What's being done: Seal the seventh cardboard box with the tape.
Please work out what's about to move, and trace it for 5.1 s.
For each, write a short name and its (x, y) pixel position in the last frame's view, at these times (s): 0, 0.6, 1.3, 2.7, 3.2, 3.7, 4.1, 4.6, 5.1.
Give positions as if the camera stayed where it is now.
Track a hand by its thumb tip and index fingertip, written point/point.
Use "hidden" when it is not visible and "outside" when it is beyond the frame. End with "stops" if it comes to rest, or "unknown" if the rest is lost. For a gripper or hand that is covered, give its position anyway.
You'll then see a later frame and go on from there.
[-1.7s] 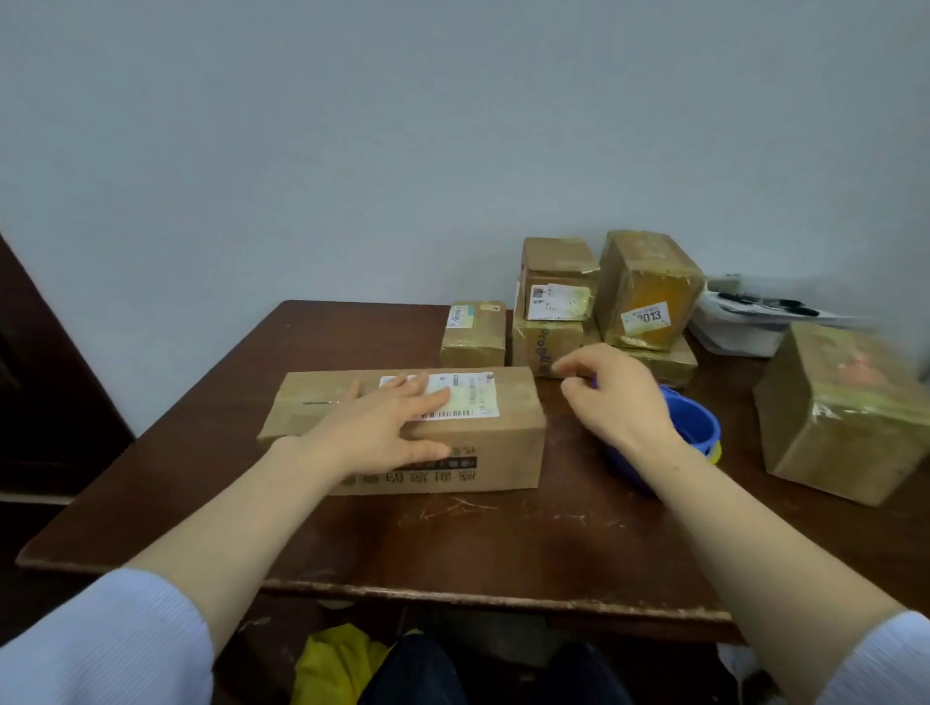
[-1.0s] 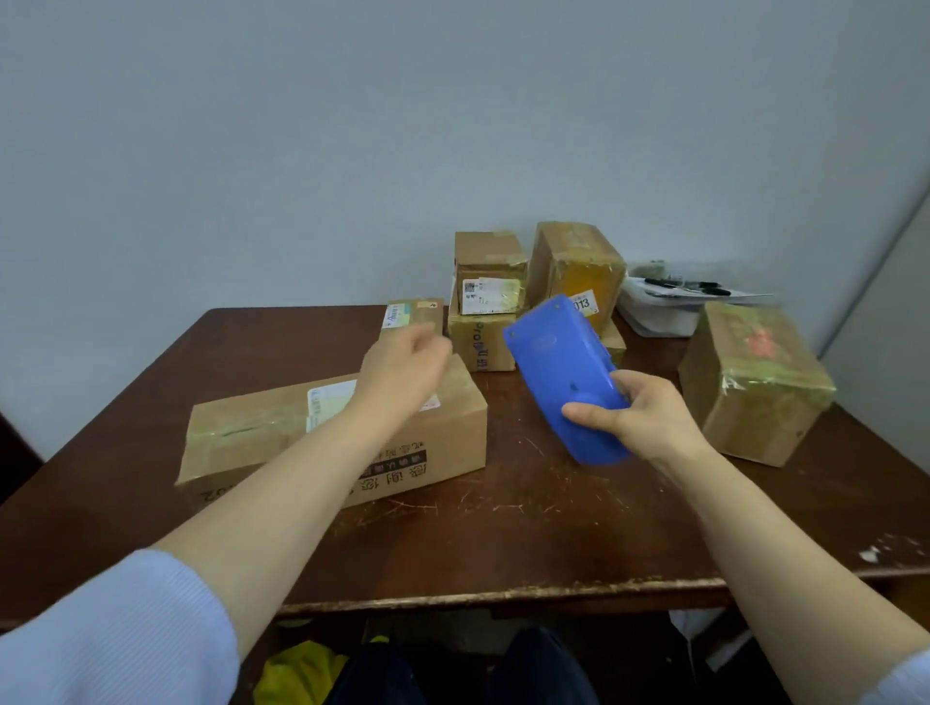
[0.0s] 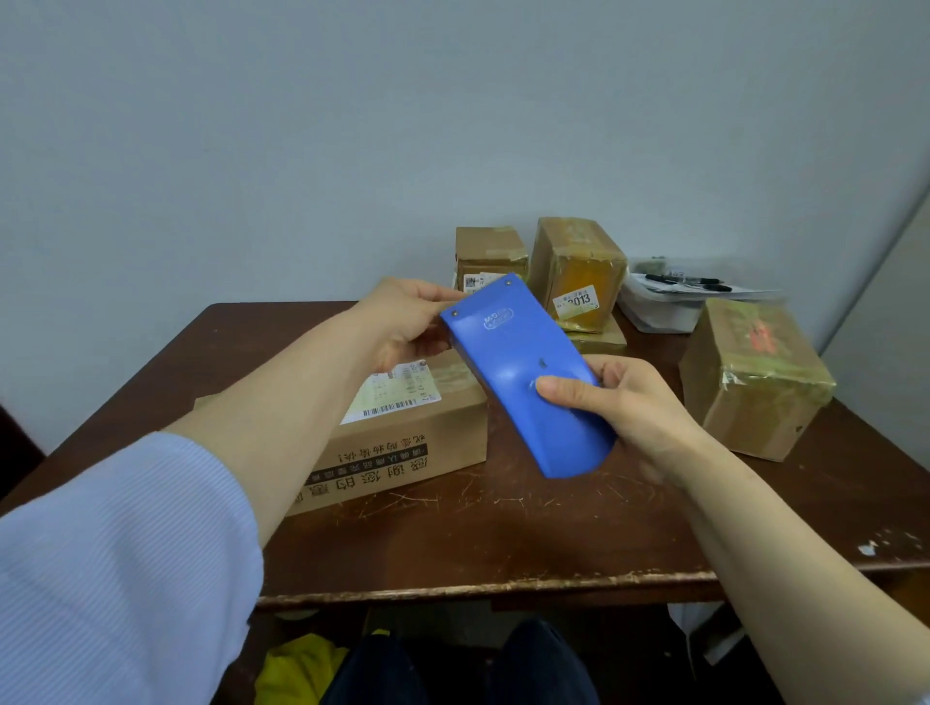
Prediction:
long cardboard box with white label: (356, 436) (356, 436) (356, 436) (354, 439) (339, 435) (332, 427) (330, 435) (333, 507) (374, 501)
blue tape dispenser with yellow tape: (529, 375) (533, 423) (514, 415) (572, 470) (520, 431) (532, 415) (584, 394) stops
left hand: (464, 310)/(468, 304) (468, 326)/(454, 319) (463, 343)/(445, 331) (461, 416)/(429, 344) (473, 388)/(432, 341) (472, 392)/(432, 343) (471, 404)/(427, 345) (390, 371)/(367, 373) (363, 365)/(353, 405)
right hand: (541, 389)/(534, 389) (524, 401)/(535, 445) (500, 403)/(507, 437) (542, 481)/(580, 468) (476, 382)/(505, 384) (467, 398)/(515, 375) (549, 415)/(578, 378) (433, 354)/(434, 375) (390, 355)/(408, 375)

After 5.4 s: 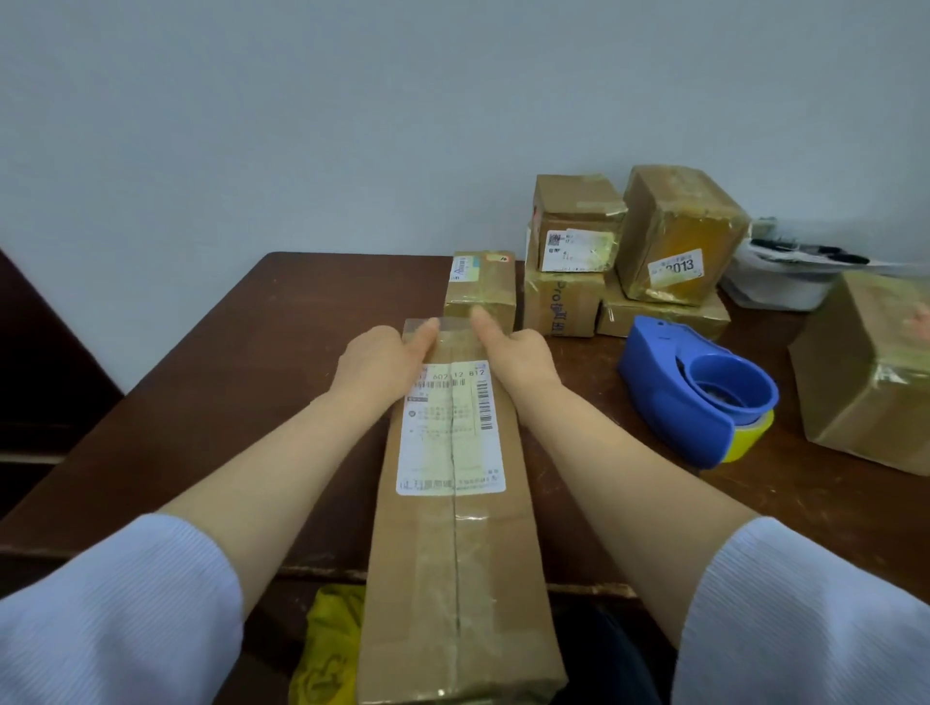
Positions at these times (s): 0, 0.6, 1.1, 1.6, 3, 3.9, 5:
long cardboard box with white label: (455, 501) (463, 449) (488, 298) (499, 293) (500, 287) (497, 278) (510, 293)
left hand: (428, 317)/(404, 370) (396, 252)/(385, 301) (392, 96)/(392, 184) (458, 126)/(457, 195) (506, 175)/(508, 117) (483, 168)/(491, 125) (431, 128)/(411, 101)
right hand: (475, 313)/(476, 355) (493, 242)/(479, 296) (535, 102)/(545, 95) (558, 142)/(558, 138) (528, 177)/(527, 118) (555, 177)/(564, 147) (540, 163)/(545, 116)

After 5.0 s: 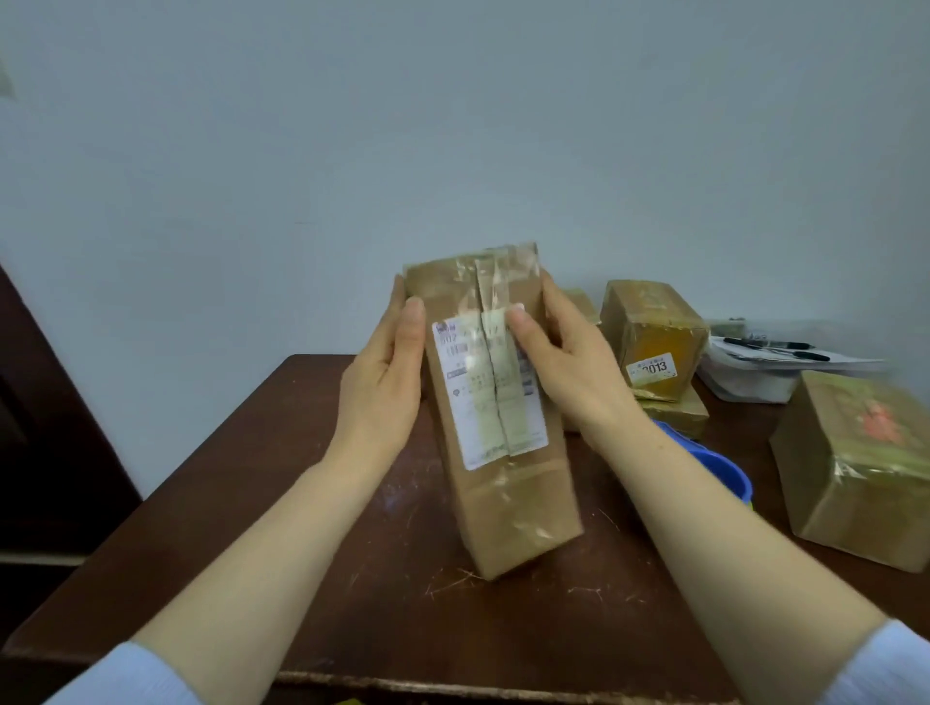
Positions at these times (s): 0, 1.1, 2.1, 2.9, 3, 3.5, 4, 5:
long cardboard box with white label: (491, 407) (530, 567) (516, 549) (463, 485) (459, 483) (397, 430) (395, 412) (431, 377)
small cardboard box with green-white label: hidden (478, 388) (478, 388) (478, 388) (478, 388) (478, 388) (478, 388) (492, 367)
left hand: (423, 298)/(412, 267) (420, 437)/(422, 420) (454, 453)/(395, 417) (326, 445)/(334, 446) (325, 447)/(340, 457) (327, 398)/(271, 394) (383, 387)/(355, 383) (462, 382)/(419, 352)
right hand: (511, 306)/(515, 269) (416, 486)/(434, 437) (603, 506)/(638, 462) (581, 466)/(594, 441) (565, 494)/(588, 443) (481, 455)/(511, 427) (441, 422)/(441, 420) (495, 415)/(487, 380)

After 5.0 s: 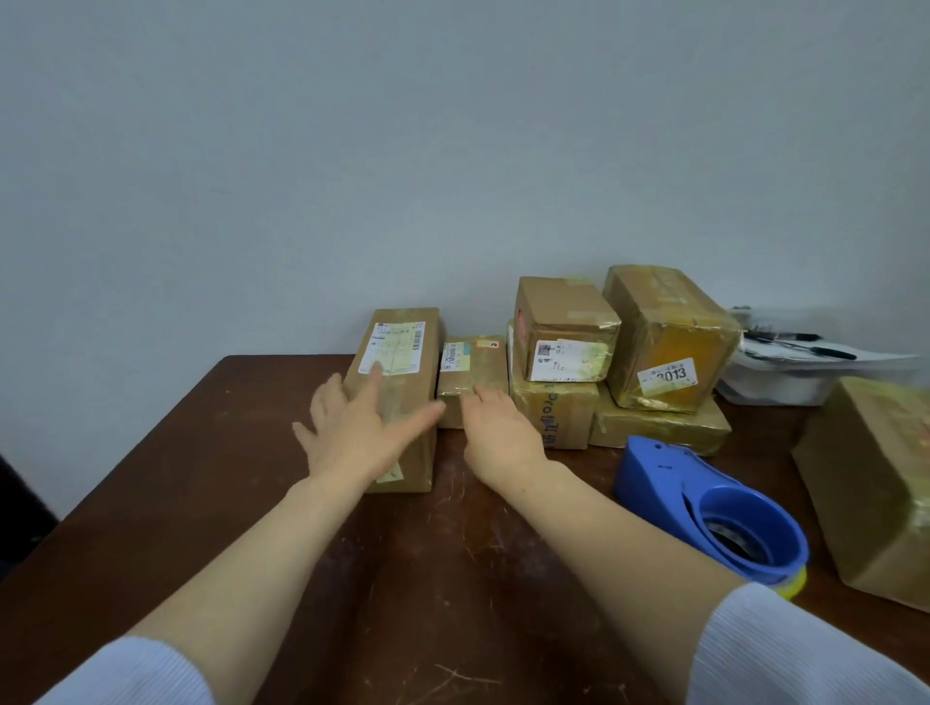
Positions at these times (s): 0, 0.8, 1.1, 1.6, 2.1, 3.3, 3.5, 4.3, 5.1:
long cardboard box with white label: (395, 395) (377, 404) (413, 437) (455, 419) stops
blue tape dispenser with yellow tape: (712, 516) (712, 516) (712, 516) (712, 516) (688, 522) (303, 439) (319, 426) (323, 407) (323, 407)
small cardboard box with green-white label: (472, 375) (426, 293) (405, 340) (450, 318) (454, 330) stops
large cardboard box with red mark: (875, 487) (875, 487) (875, 487) (875, 487) (875, 487) (875, 487) (875, 487) (875, 487) (726, 295)
left hand: (436, 403)/(380, 362) (423, 440)/(378, 384) (432, 463)/(402, 393) (457, 432)/(438, 369) (599, 504)/(569, 449) (276, 473)/(278, 461) (295, 443)/(300, 439) (695, 453)/(681, 408) (683, 252)/(572, 264)
right hand: (478, 440)/(466, 393) (418, 328)/(407, 284) (413, 363)/(397, 316) (450, 352)/(448, 307) (651, 570)/(733, 441) (321, 451)/(336, 440) (317, 439)/(345, 413) (805, 468)/(870, 416) outside

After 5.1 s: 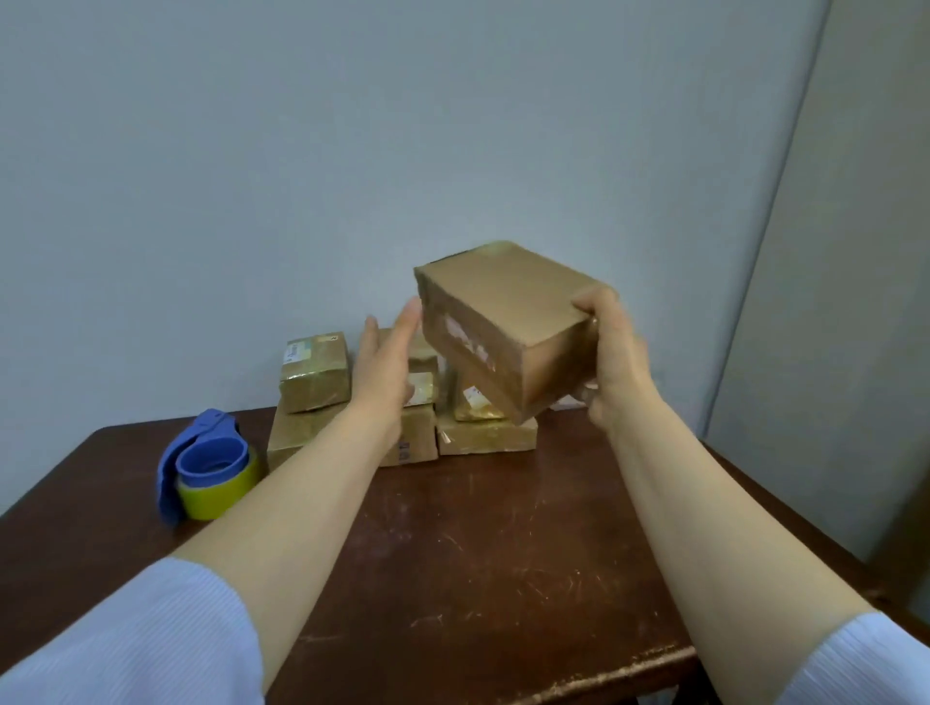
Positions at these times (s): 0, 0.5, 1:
large cardboard box with red mark: (511, 329) (336, 318) (354, 314)
left hand: (418, 302)/(376, 314) (290, 313)/(266, 295) (313, 345)/(259, 306)
right hand: (571, 301)/(570, 318) (378, 253)/(387, 282) (398, 316)/(415, 270)

